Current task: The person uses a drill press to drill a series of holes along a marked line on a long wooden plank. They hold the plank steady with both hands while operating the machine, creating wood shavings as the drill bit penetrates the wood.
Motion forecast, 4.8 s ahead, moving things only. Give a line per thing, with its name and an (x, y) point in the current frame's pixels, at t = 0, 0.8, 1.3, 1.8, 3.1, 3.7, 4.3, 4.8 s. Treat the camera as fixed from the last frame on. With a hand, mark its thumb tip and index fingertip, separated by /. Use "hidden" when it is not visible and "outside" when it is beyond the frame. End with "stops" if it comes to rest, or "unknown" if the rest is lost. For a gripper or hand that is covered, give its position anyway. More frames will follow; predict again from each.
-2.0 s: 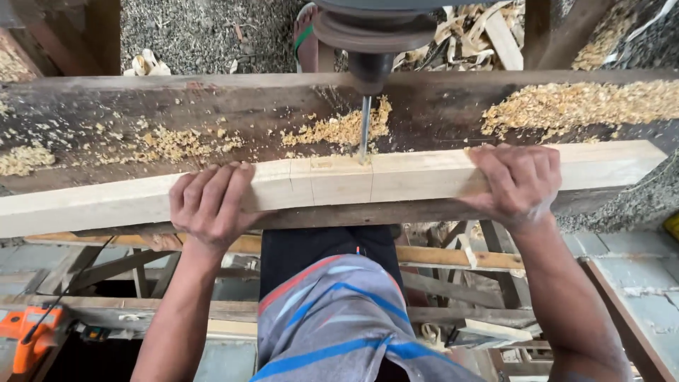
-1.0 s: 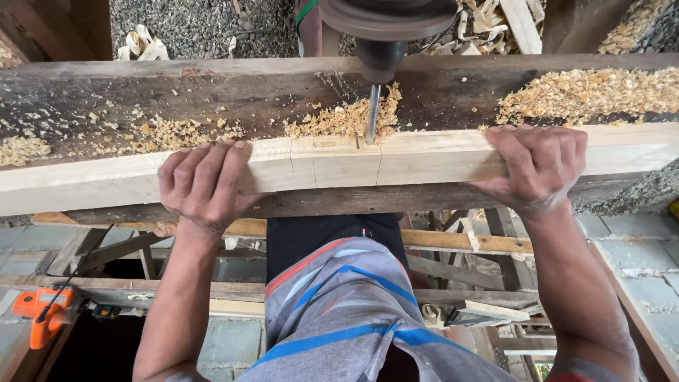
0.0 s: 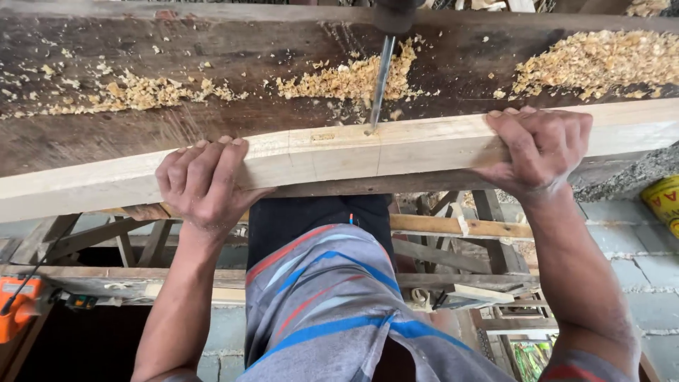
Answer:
long pale wooden plank: (324, 154) (324, 126) (319, 144) (321, 133) (327, 126) (327, 127) (350, 180) (340, 163)
left hand: (274, 188)/(241, 145) (223, 117)/(231, 100) (273, 173)/(235, 129) (212, 123)/(233, 115) (271, 134)/(235, 102) (279, 154)/(238, 107) (309, 201)/(283, 165) (294, 189)/(266, 149)
right hand: (469, 170)/(495, 116) (477, 159)/(510, 102) (467, 165)/(498, 110) (479, 163)/(504, 105) (486, 157)/(516, 95) (484, 157)/(516, 97) (368, 211)/(375, 164) (464, 163)/(491, 139)

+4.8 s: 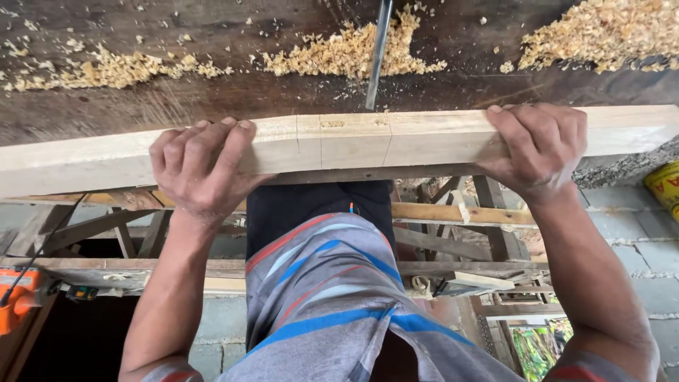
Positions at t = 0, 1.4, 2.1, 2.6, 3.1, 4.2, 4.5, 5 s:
long pale wooden plank: (331, 142) (326, 122) (328, 111) (326, 105) (327, 132) (321, 105) (324, 108) (321, 96)
left hand: (281, 170)/(250, 127) (262, 136)/(232, 102) (248, 108)/(231, 86) (212, 85)/(224, 78) (259, 133)/(238, 107) (268, 127)/(222, 79) (229, 94)/(234, 81) (253, 129)/(219, 72)
right hand: (465, 142)/(494, 114) (493, 136)/(511, 82) (494, 132)/(523, 72) (496, 136)/(526, 62) (468, 161)/(501, 105) (494, 133)/(528, 70) (493, 139)/(523, 78) (475, 126)/(521, 63)

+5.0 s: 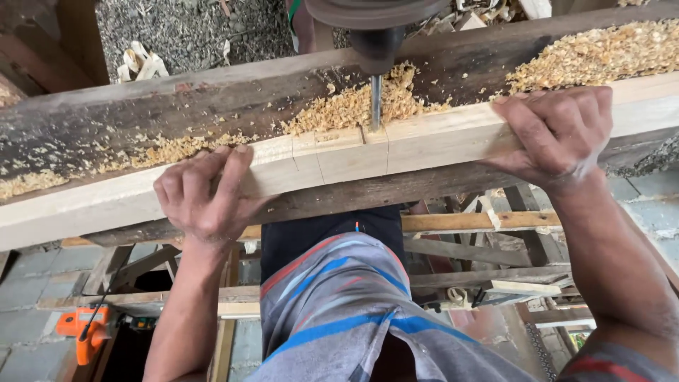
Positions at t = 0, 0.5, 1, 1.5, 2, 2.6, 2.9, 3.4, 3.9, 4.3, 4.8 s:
long pale wooden plank: (329, 156) (326, 160) (324, 156) (330, 156) (344, 180) (381, 199) (367, 187) (357, 182) (355, 177) (352, 176) (352, 172)
left hand: (276, 192)/(247, 151) (286, 192)/(249, 154) (233, 156)/(242, 151) (286, 183)/(250, 150) (303, 203)/(273, 176) (342, 233)/(317, 198) (324, 207)/(300, 187) (315, 217)/(287, 181) (307, 206)/(282, 177) (305, 216)/(274, 172) (302, 211)/(268, 165)
right hand: (468, 161)/(503, 102) (480, 161)/(499, 97) (470, 152)/(497, 100) (471, 167)/(504, 96) (470, 186)/(492, 137) (475, 178)/(486, 162) (469, 185)/(494, 142) (468, 189)/(486, 138) (470, 181)/(501, 122) (476, 184)/(522, 130) (479, 183)/(532, 127)

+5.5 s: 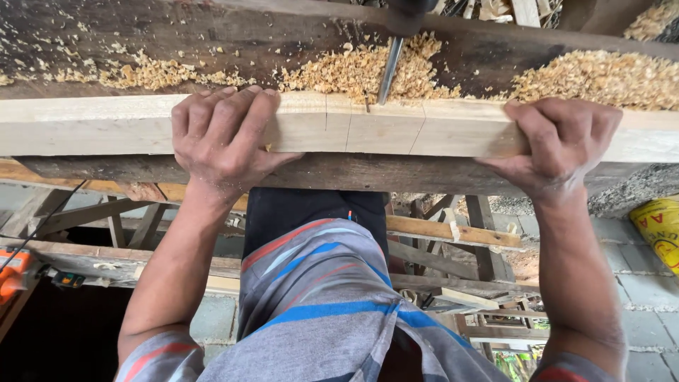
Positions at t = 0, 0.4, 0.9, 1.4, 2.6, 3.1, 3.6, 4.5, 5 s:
long pale wooden plank: (359, 125) (353, 146) (357, 143) (360, 138) (367, 124) (361, 137) (371, 123) (365, 132) (365, 125)
left hand: (307, 150)/(272, 97) (302, 172)/(276, 127) (314, 166)/(280, 123) (309, 165)/(281, 114) (315, 146)/(285, 88) (314, 164)/(287, 119) (320, 144)/(291, 89) (315, 153)/(282, 109) (312, 146)/(280, 101)
right hand: (474, 162)/(513, 108) (466, 177)/(502, 127) (465, 176)/(507, 127) (469, 173)/(511, 121) (476, 168)/(522, 112) (477, 167)/(512, 119) (484, 165)/(527, 113) (477, 168)/(518, 119) (478, 166)/(518, 114)

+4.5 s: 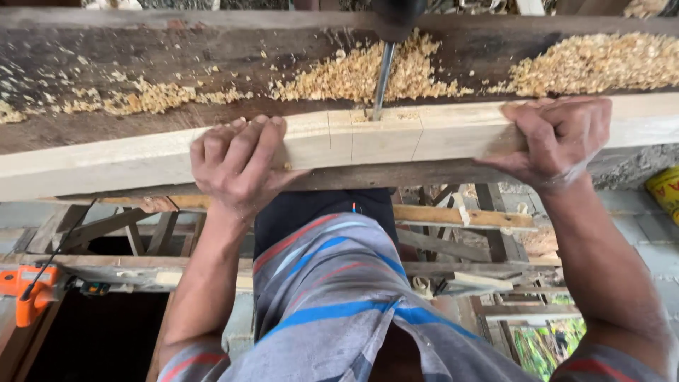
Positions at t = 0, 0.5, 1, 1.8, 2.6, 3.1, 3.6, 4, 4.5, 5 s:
long pale wooden plank: (362, 137) (360, 130) (361, 132) (372, 127) (379, 123) (364, 125) (382, 124) (363, 129) (339, 188) (317, 193)
left hand: (314, 163)/(278, 123) (310, 157)/(275, 116) (312, 158)/(274, 118) (326, 151)/(292, 103) (326, 148)/(301, 99) (319, 154)/(283, 101) (331, 151)/(301, 103) (314, 159)/(279, 107) (367, 228)/(360, 201) (295, 210)/(288, 187)
right hand: (476, 162)/(516, 109) (477, 161)/(515, 106) (479, 159)/(515, 104) (492, 153)/(531, 100) (500, 147)/(539, 97) (481, 151)/(523, 96) (501, 151)/(539, 94) (480, 155)/(521, 102) (452, 195)/(479, 157) (452, 194)/(486, 162)

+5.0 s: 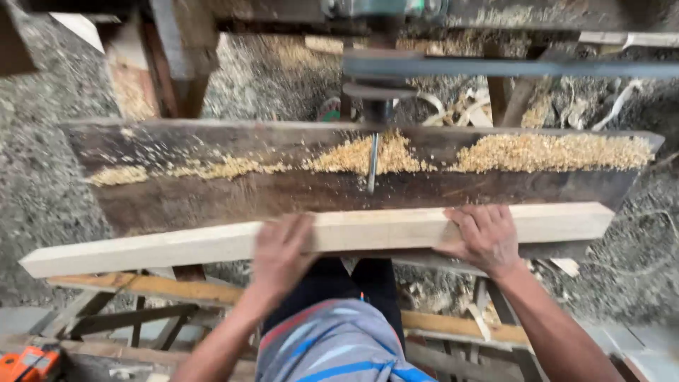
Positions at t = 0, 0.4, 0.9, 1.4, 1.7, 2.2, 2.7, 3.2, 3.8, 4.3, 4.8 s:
long pale wooden plank: (331, 232) (346, 212) (345, 203) (348, 198) (347, 198) (345, 196) (344, 191) (343, 188) (344, 184) (347, 204) (348, 185)
left hand: (314, 248)/(311, 219) (298, 231)/(277, 199) (291, 219)/(274, 193) (295, 207)/(277, 190) (300, 214)/(276, 190) (297, 210)/(275, 187) (291, 202)/(272, 182) (294, 198)/(270, 177) (295, 194)/(269, 170) (300, 222)/(276, 199) (297, 197)/(276, 171)
right hand: (435, 239)/(455, 213) (441, 211)/(456, 194) (439, 222)/(455, 185) (437, 217)/(454, 182) (439, 216)/(454, 181) (436, 216)/(451, 179) (435, 213)/(451, 176) (437, 209)/(452, 172) (442, 205)/(456, 171) (441, 217)/(457, 182) (439, 207)/(460, 172)

